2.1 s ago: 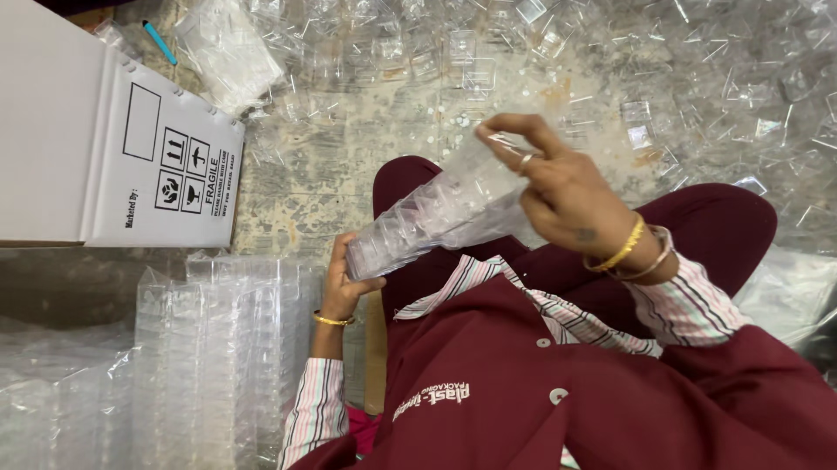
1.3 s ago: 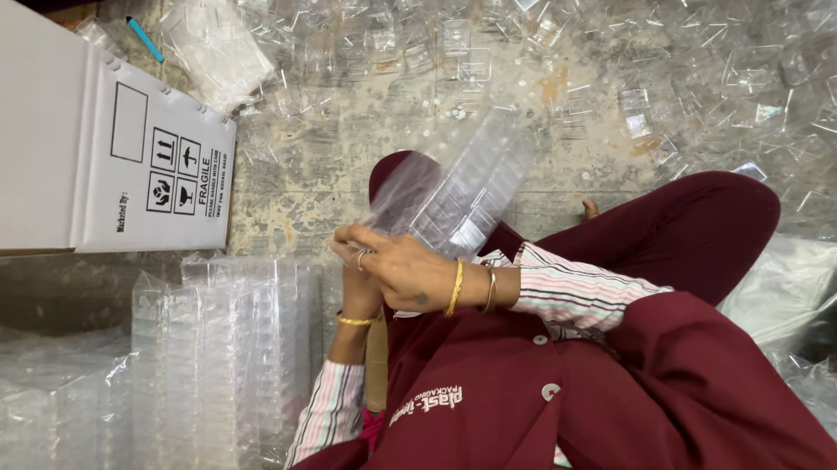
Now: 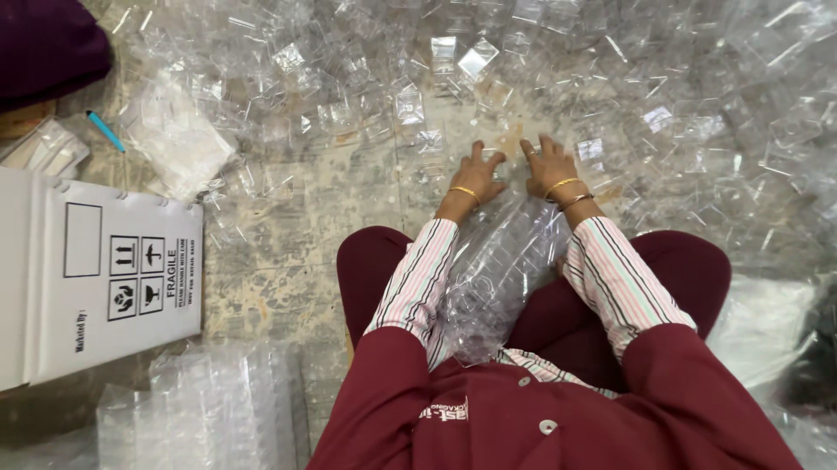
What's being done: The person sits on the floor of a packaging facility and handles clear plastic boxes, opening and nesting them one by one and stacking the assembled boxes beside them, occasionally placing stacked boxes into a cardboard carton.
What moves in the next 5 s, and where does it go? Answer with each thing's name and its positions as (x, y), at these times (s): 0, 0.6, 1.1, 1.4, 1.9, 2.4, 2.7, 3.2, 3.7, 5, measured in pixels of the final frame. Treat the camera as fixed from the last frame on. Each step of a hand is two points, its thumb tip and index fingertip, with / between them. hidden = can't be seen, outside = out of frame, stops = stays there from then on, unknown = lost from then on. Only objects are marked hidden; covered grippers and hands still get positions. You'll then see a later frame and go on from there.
stack of nested clear boxes: hidden (538, 159) (540, 158) (520, 158) (547, 134) (527, 124) (554, 125) (544, 141) (515, 129) (544, 132)
left hand: (501, 186)/(502, 152) (536, 180)/(518, 138) (432, 129)/(434, 107) (502, 143)/(494, 128) (438, 180)/(432, 142) (528, 139)/(502, 106) (467, 89)/(434, 65) (435, 131)/(432, 98) (504, 149)/(476, 97) (452, 92)/(463, 41)
right hand: (528, 176)/(521, 128) (522, 182)/(547, 141) (523, 174)/(531, 133) (509, 180)/(523, 131) (550, 130)/(537, 117) (528, 148)/(532, 110) (557, 130)/(537, 116) (540, 148)/(550, 108) (516, 171)/(526, 122) (489, 207)/(499, 175)

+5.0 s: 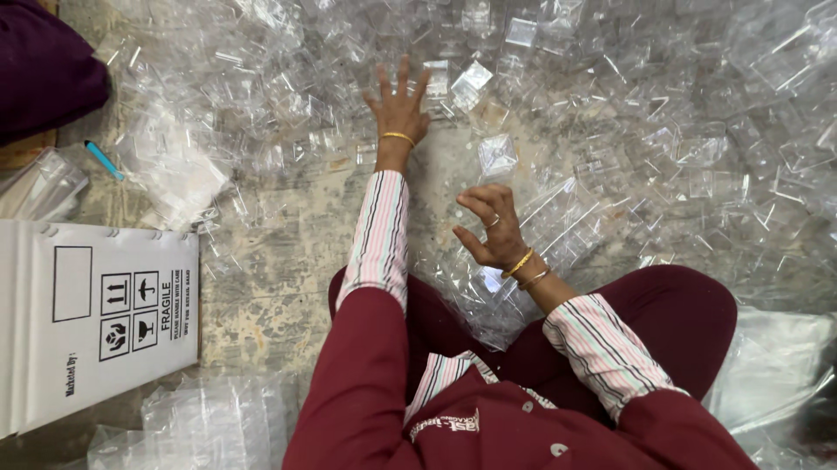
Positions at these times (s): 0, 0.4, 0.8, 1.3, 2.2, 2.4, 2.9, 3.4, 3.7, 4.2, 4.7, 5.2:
stack of nested clear boxes: hidden hidden hidden (467, 194) (463, 206) (444, 248) (465, 201) (456, 203) (460, 192) (463, 190) (461, 202) (444, 195)
left hand: (424, 113)/(431, 63) (381, 158)/(375, 127) (375, 152)/(377, 141) (408, 201)/(397, 170) (349, 198)/(330, 190) (386, 197)/(370, 184) (442, 211)/(438, 175) (419, 176)/(419, 153) (448, 197)/(442, 169) (396, 151)/(408, 117) (400, 153)/(362, 120) (438, 208)/(419, 157)
right hand: (455, 227)/(460, 197) (450, 233)/(447, 210) (454, 208)/(450, 182) (468, 201)/(495, 150) (464, 216)/(458, 178) (444, 250)/(438, 212) (477, 199)/(470, 174) (453, 218)/(466, 175) (467, 203)/(477, 164) (469, 208)/(475, 163) (459, 213)/(467, 165) (454, 224)/(470, 167)

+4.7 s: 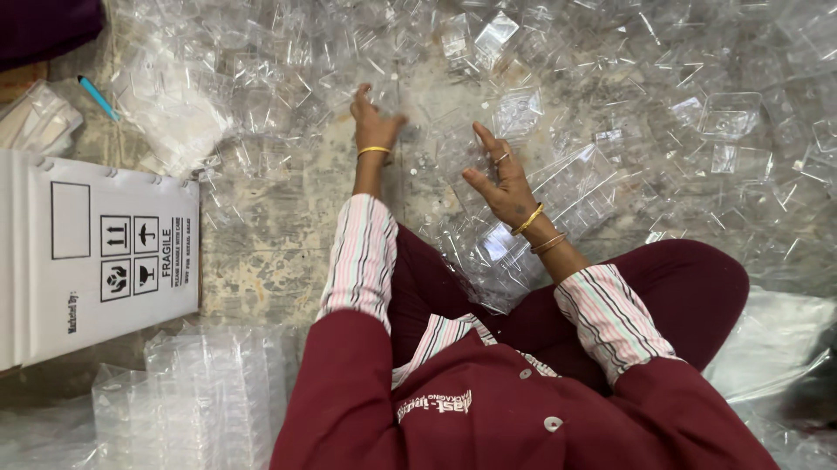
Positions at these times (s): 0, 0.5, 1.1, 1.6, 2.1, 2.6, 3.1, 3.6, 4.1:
clear plastic bag of stacked boxes: (523, 235) (523, 235) (523, 235) (523, 235) (523, 235) (523, 235) (523, 235) (534, 211) (542, 205)
stack of nested clear boxes: (468, 163) (451, 155) (459, 96) (504, 96) (463, 108) (403, 177) (365, 234) (288, 279) (290, 324)
left hand: (407, 110)/(369, 72) (443, 168)/(427, 114) (477, 127)/(485, 103) (527, 128)/(492, 54) (453, 129)/(416, 76) (401, 260)/(361, 221) (400, 287)/(370, 232) (365, 297)/(349, 266) (353, 315)/(331, 283)
right hand: (465, 175)/(477, 124) (459, 185)/(480, 127) (494, 151)/(568, 104) (477, 143)/(533, 107) (490, 134)/(522, 91) (418, 202)/(393, 229) (402, 312)/(391, 337) (452, 257)/(437, 238) (502, 224)/(489, 224)

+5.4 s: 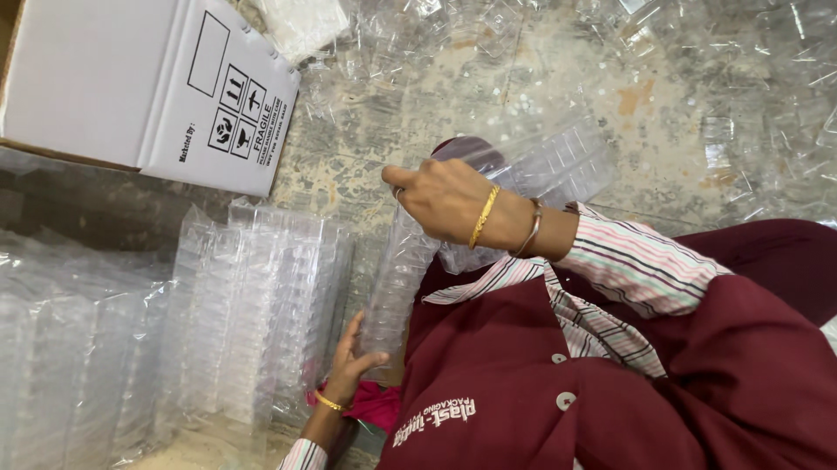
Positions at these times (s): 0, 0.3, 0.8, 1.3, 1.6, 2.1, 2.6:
clear plastic bag of stacked boxes: (523, 189) (527, 192) (522, 180) (506, 157) (502, 163) (489, 169) (506, 179)
stack of nested clear boxes: (396, 281) (387, 296) (377, 282) (388, 271) (398, 252) (435, 188) hidden
left hand: (385, 355)/(367, 309) (339, 362)/(363, 331) (334, 335)/(368, 320) (345, 307)/(391, 292) (350, 282)/(391, 269) (394, 251)/(388, 227) (434, 256)/(401, 183)
right hand: (423, 205)/(437, 204) (429, 186)/(438, 187) (423, 175)/(419, 165) (415, 205)/(407, 195) (420, 231)/(391, 215) (408, 263)/(380, 239) (408, 218)/(380, 168)

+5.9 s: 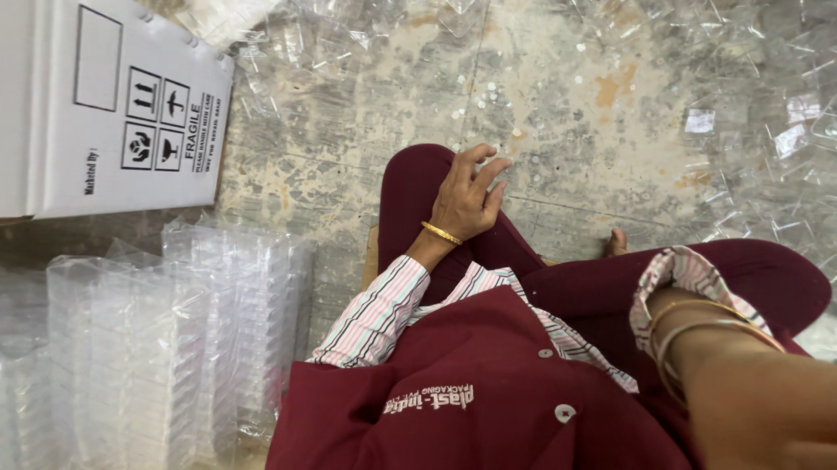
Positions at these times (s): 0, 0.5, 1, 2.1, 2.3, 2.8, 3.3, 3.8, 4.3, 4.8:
small clear plastic box: hidden hidden hidden hidden hidden (524, 18) (515, 46) (497, 70) (533, 101) (535, 130)
stack of nested clear boxes: hidden hidden hidden hidden hidden hidden hidden hidden (606, 109) (580, 147)
left hand: (502, 185)/(506, 161) (502, 187)/(506, 163) (499, 184)/(501, 160) (324, 27)/(279, 11) outside (540, 35)/outside (516, 70)/(513, 14) (477, 68)/(492, 42) (523, 110)/(540, 73) (534, 108)/(539, 79)

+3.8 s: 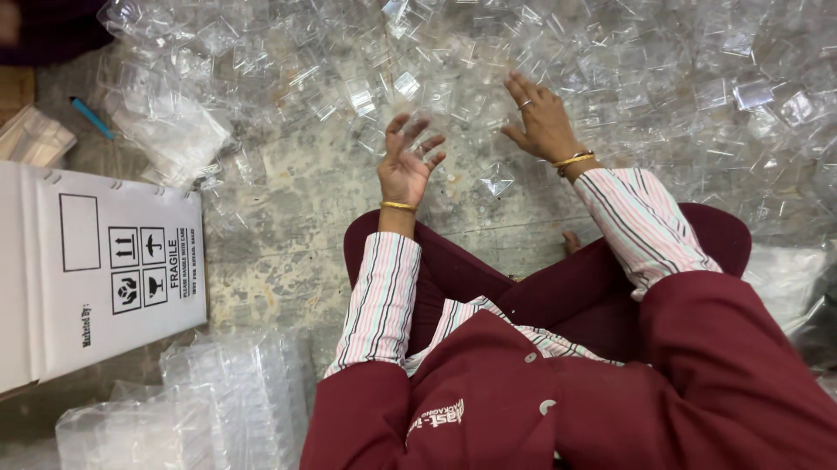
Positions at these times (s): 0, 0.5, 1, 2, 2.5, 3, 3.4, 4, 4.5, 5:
small clear plastic box: (416, 134) (452, 149) (464, 171) hidden hidden hidden hidden hidden hidden hidden
stack of nested clear boxes: hidden (517, 136) (502, 173) (557, 133) (497, 168) (547, 125) (542, 122) (509, 128) (522, 127) (491, 137)
left hand: (398, 138)/(405, 115) (445, 158)/(451, 126) (454, 154)/(453, 130) (511, 198)/(509, 171) (448, 148)/(453, 126) (503, 166)/(499, 121) (462, 140)/(459, 108) (452, 124)/(434, 98) (412, 117)/(414, 111) (447, 127)/(450, 105)
right hand: (497, 129)/(502, 75) (508, 159)/(516, 127) (512, 196)/(504, 147) (592, 110)/(581, 93) (505, 192)/(507, 133) (560, 118)/(562, 86) (547, 132)/(553, 90) (522, 141)/(524, 101) (530, 139)/(530, 97) (507, 148)/(500, 112)

